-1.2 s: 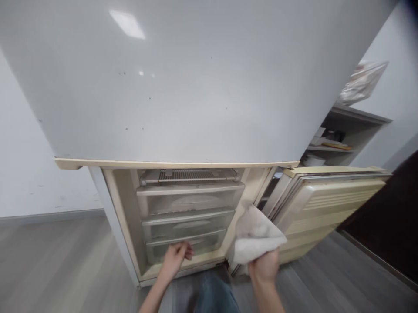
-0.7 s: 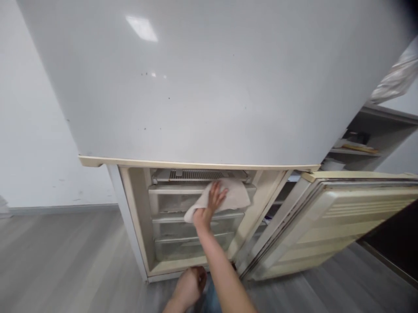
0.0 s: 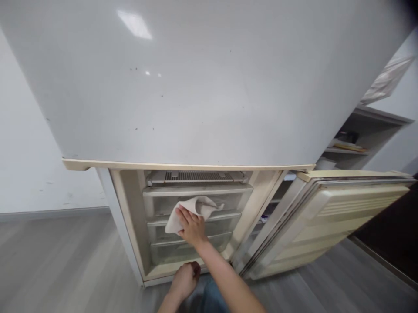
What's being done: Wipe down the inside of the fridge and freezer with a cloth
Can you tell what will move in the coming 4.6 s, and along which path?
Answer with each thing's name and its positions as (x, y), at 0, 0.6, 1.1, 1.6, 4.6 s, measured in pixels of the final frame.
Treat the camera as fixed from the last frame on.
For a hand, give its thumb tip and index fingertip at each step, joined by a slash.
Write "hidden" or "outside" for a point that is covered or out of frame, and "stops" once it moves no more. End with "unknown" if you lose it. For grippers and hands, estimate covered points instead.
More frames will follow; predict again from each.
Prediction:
white cleaning cloth: (193, 211) (207, 209) (207, 209) (210, 210) (250, 243)
left hand: (197, 271)/(201, 273) (200, 273)/(204, 275) (199, 270)/(203, 274) (201, 267)/(204, 271) (191, 229)/(192, 227)
right hand: (178, 228)/(175, 210) (194, 219)/(194, 200) (197, 219)/(199, 210) (206, 222)/(205, 218) (248, 239)/(245, 226)

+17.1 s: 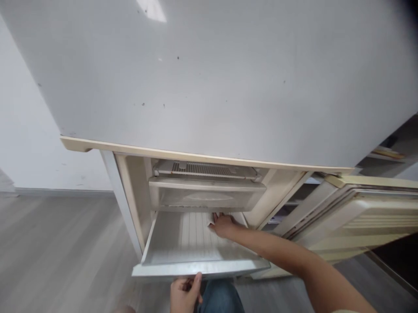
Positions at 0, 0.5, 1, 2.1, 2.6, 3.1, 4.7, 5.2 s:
white cleaning cloth: (213, 222) (192, 227) (212, 219) hidden (225, 254) (164, 252) (258, 256) (179, 266)
left hand: (199, 271)/(200, 296) (200, 271)/(199, 298) (199, 271)/(200, 296) (199, 271)/(199, 292) (199, 269)/(198, 294) (202, 268)/(199, 288) (204, 270)/(203, 285) (186, 272)/(188, 259)
right hand: (210, 226)/(212, 215) (200, 233)/(192, 218) (211, 220)/(212, 216) unknown

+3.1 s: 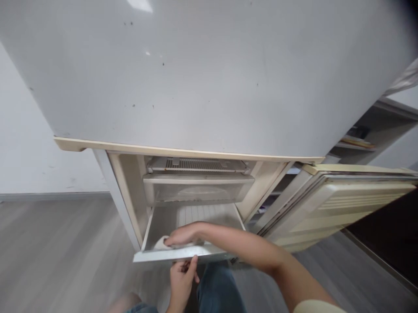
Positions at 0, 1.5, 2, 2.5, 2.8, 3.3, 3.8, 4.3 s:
white cleaning cloth: (162, 243) (248, 240) (176, 255) (225, 247) (258, 246) (275, 269) (251, 239) (233, 217)
translucent plastic freezer drawer: (195, 248) (193, 247) (196, 244) (192, 247) (192, 245) (192, 225) (191, 213) (192, 213)
left hand: (198, 255)/(196, 272) (200, 256)/(199, 270) (183, 260)/(186, 249) (199, 261)/(198, 268) (202, 257)/(201, 262) (200, 229)/(200, 231) (197, 210)/(197, 214) (207, 299)/(209, 293)
right hand: (167, 247)/(171, 252) (246, 256)/(240, 234) (165, 279)/(161, 249) (222, 263)/(215, 241) (263, 257)/(259, 242) (290, 271)/(284, 265) unknown

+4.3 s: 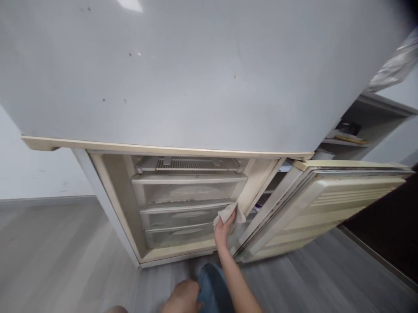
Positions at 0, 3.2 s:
white cleaning cloth: (228, 217) (215, 227)
right hand: (225, 216)/(236, 210) (215, 233)/(205, 227)

